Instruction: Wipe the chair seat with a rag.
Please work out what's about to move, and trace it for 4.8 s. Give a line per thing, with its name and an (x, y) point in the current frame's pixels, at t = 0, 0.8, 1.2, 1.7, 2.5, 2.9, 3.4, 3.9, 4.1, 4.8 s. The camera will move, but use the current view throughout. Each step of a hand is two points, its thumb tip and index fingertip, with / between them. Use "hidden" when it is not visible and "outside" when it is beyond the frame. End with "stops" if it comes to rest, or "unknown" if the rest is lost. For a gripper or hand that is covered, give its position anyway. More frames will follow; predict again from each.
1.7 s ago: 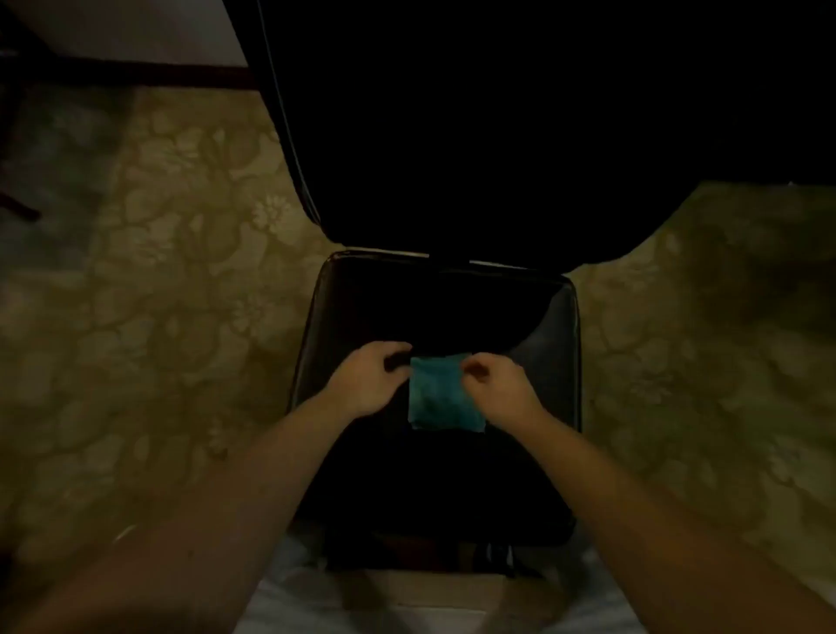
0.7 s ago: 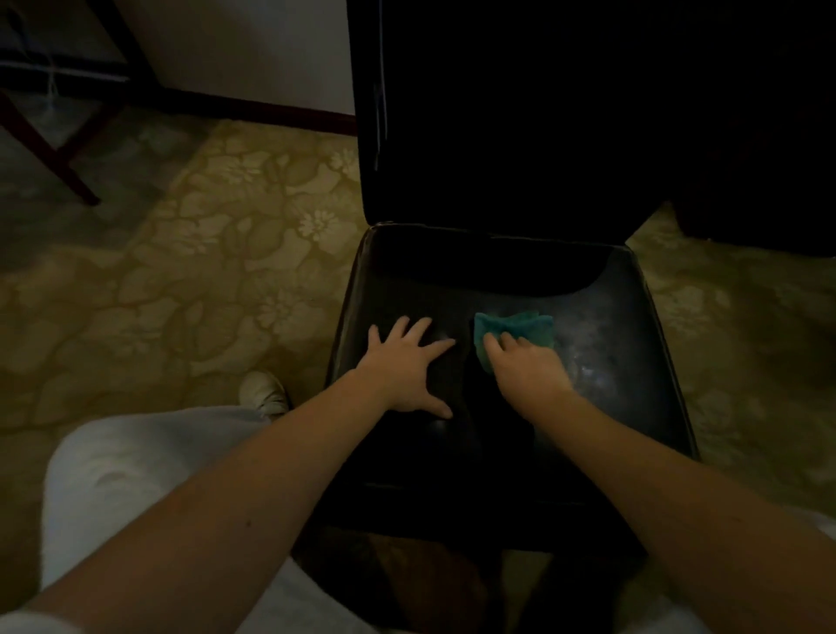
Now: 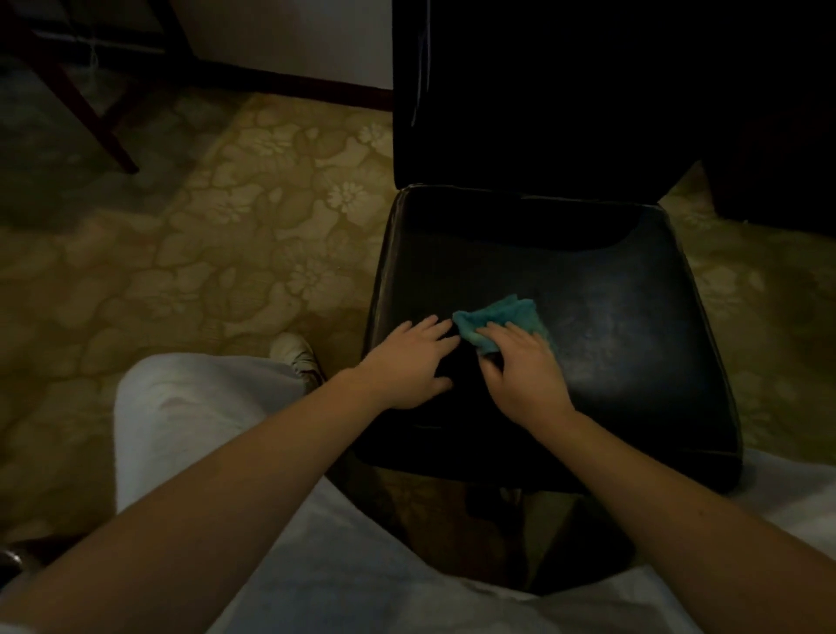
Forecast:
teal rag: (502, 328) (428, 393) (433, 376) (402, 365) (378, 365) (386, 361) (398, 368) (391, 367) (416, 367) (449, 371)
left hand: (453, 379)/(462, 329) (354, 438)/(354, 391) (370, 451)/(368, 390) (344, 410)/(341, 347) (340, 402)/(338, 339) (346, 400)/(327, 322) (354, 406)/(367, 317) (370, 402)/(376, 315) (372, 406)/(376, 316) (397, 419)/(387, 333)
right hand: (481, 354)/(480, 324) (394, 458)/(398, 400) (407, 412)/(405, 358) (383, 404)/(372, 354) (401, 396)/(364, 386) (408, 398)/(370, 383) (403, 422)/(389, 405) (395, 394)/(371, 374) (419, 382)/(395, 373) (451, 392)/(429, 386)

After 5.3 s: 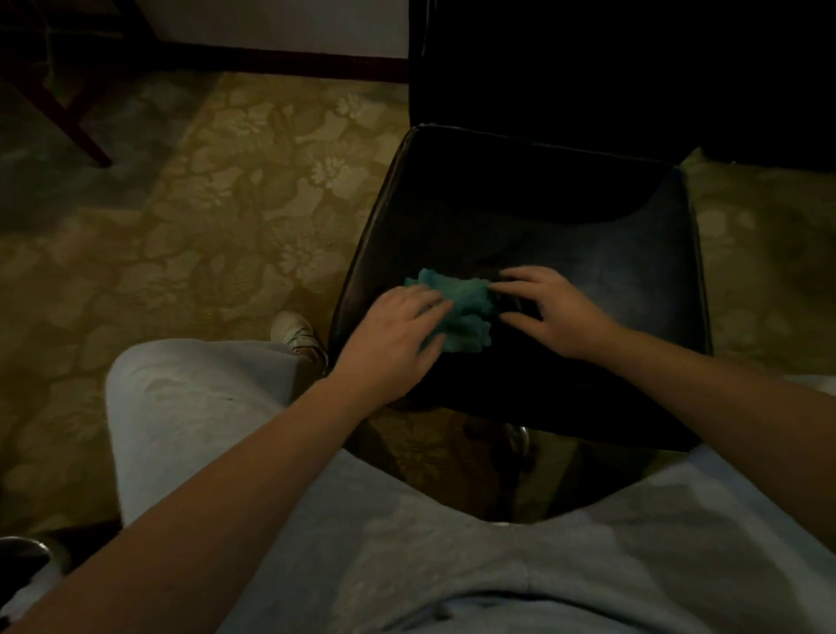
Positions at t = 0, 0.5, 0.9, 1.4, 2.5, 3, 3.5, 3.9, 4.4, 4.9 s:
teal rag: (451, 311) (439, 324) (473, 334) (465, 329) (461, 317) (467, 329) (468, 333) (449, 324) (439, 321) (444, 327)
left hand: (445, 334)/(451, 294) (426, 356)/(438, 340) (460, 369)/(470, 357) (463, 365)/(472, 353) (459, 350)/(464, 342) (466, 363)/(472, 356) (470, 367)/(474, 358) (460, 359)/(462, 350) (444, 353)/(452, 343) (446, 355)/(454, 345)
right hand: (499, 316)/(487, 284) (524, 335)/(509, 290) (526, 333)/(509, 288) (520, 332)/(505, 288) (547, 339)/(530, 291) (536, 338)/(525, 290) (523, 334)/(517, 286) (521, 339)/(515, 288) (524, 346)/(514, 294) (519, 347)/(507, 295)

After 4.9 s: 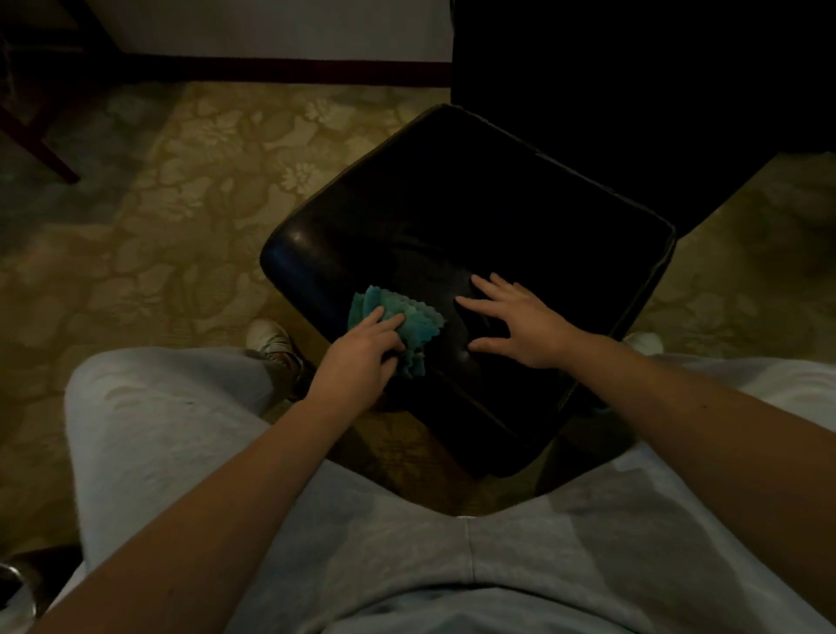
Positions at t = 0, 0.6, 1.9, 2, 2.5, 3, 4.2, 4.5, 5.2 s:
teal rag: (396, 327) (385, 317) (382, 337) (374, 313) (382, 337) (395, 334) stops
black leather swivel chair: (483, 272) (483, 269) (483, 266) (481, 266) (476, 268) (479, 265) (467, 237) (465, 221) (479, 271)
left hand: (398, 355)/(408, 345) (385, 351)/(393, 340) (363, 371)/(376, 362) (354, 338)/(367, 327) (360, 359)/(374, 351) (375, 370)/(387, 359) (375, 368)/(385, 357) (384, 352)/(392, 344) (379, 353)/(392, 337)
right hand: (471, 343)/(459, 292) (465, 343)/(453, 295) (441, 335)/(438, 287) (441, 335)/(438, 288) (441, 335)/(437, 288) (443, 336)/(437, 290) (441, 336)/(437, 291) (447, 351)/(435, 285) (463, 371)/(454, 305)

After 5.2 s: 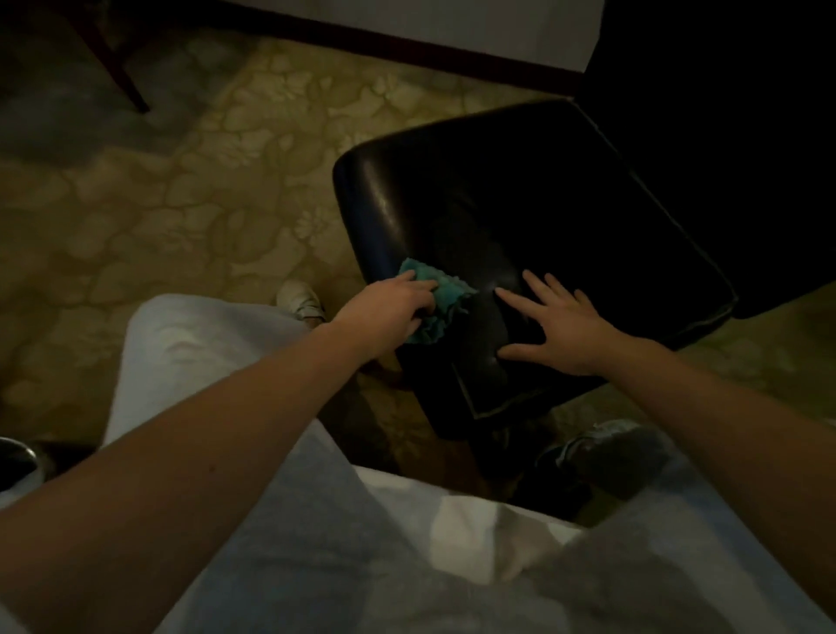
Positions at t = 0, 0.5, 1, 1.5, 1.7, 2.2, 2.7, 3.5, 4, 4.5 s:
teal rag: (434, 298) (433, 304) (435, 315) (442, 327) (445, 359) (419, 337) (408, 343) (397, 320) (377, 314) (402, 355)
black leather swivel chair: (536, 255) (535, 254) (541, 251) (540, 252) (539, 253) (538, 247) stops
left hand: (420, 316)/(434, 304) (425, 322)/(439, 304) (428, 328)/(437, 315) (440, 332)/(441, 321) (446, 365)/(447, 349) (426, 347)/(425, 339) (414, 345)/(415, 334) (396, 318)/(397, 308) (373, 308)/(373, 299) (405, 351)/(401, 338)
right hand: (499, 350)/(502, 285) (486, 343)/(497, 283) (478, 339)/(493, 280) (480, 340)/(494, 280) (478, 338)/(493, 279) (459, 328)/(482, 272) (452, 323)/(478, 269) (439, 312)/(469, 262) (431, 309)/(463, 260) (462, 335)/(475, 276)

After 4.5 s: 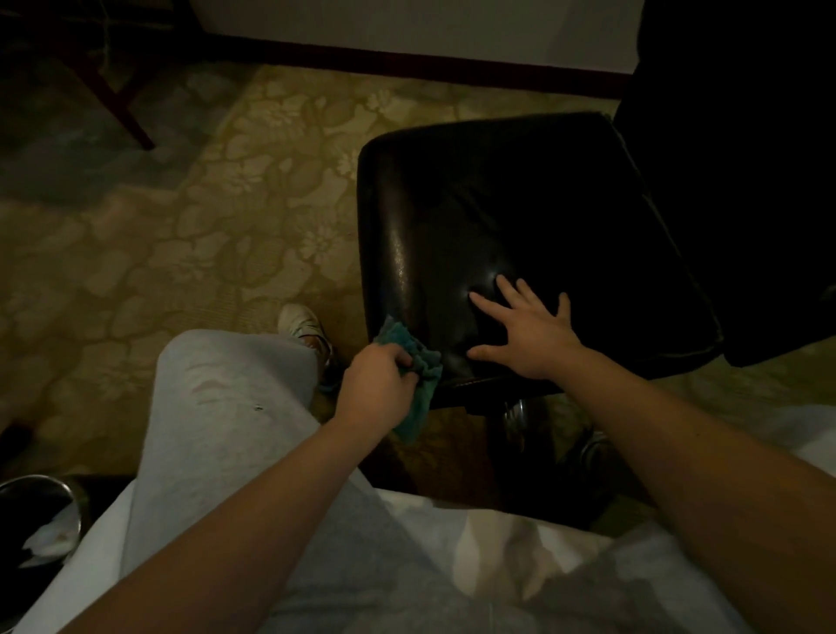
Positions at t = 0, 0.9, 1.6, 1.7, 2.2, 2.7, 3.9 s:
teal rag: (409, 373) (381, 349) (392, 357) (403, 358) (420, 356) (412, 357) (430, 352)
left hand: (412, 369)/(407, 356) (397, 352)/(388, 330) (416, 365)/(412, 336) (428, 365)/(425, 339) (443, 361)/(441, 339) (432, 367)/(431, 345) (451, 360)/(451, 340)
right hand: (466, 349)/(475, 289) (444, 333)/(462, 278) (446, 335)/(463, 280) (447, 336)/(464, 281) (455, 338)/(466, 283) (455, 340)/(466, 284) (511, 334)/(509, 294)

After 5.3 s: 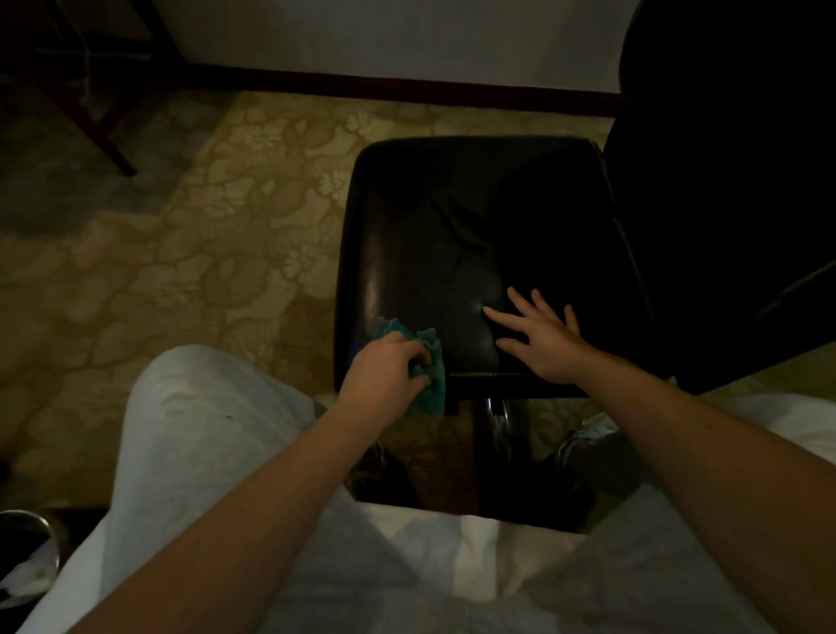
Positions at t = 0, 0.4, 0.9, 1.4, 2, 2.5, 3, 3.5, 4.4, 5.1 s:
teal rag: (411, 362) (436, 366) (408, 358) (419, 359) (412, 356) (415, 350) (425, 354) (454, 355) (469, 350) (509, 344)
left hand: (431, 373)/(430, 353) (459, 377)/(453, 357) (427, 359)/(421, 344) (441, 361)/(436, 347) (431, 356)/(424, 347) (431, 356)/(426, 346) (444, 362)/(439, 350) (472, 362)/(470, 347) (488, 357)/(486, 343) (528, 366)/(532, 353)
right hand: (499, 336)/(486, 305) (496, 336)/(485, 305) (493, 335)/(482, 303) (496, 335)/(485, 303) (492, 338)/(480, 303) (518, 351)/(508, 314) (522, 341)/(503, 314) (521, 340)/(501, 313) (523, 330)/(498, 313) (534, 289)/(503, 311)

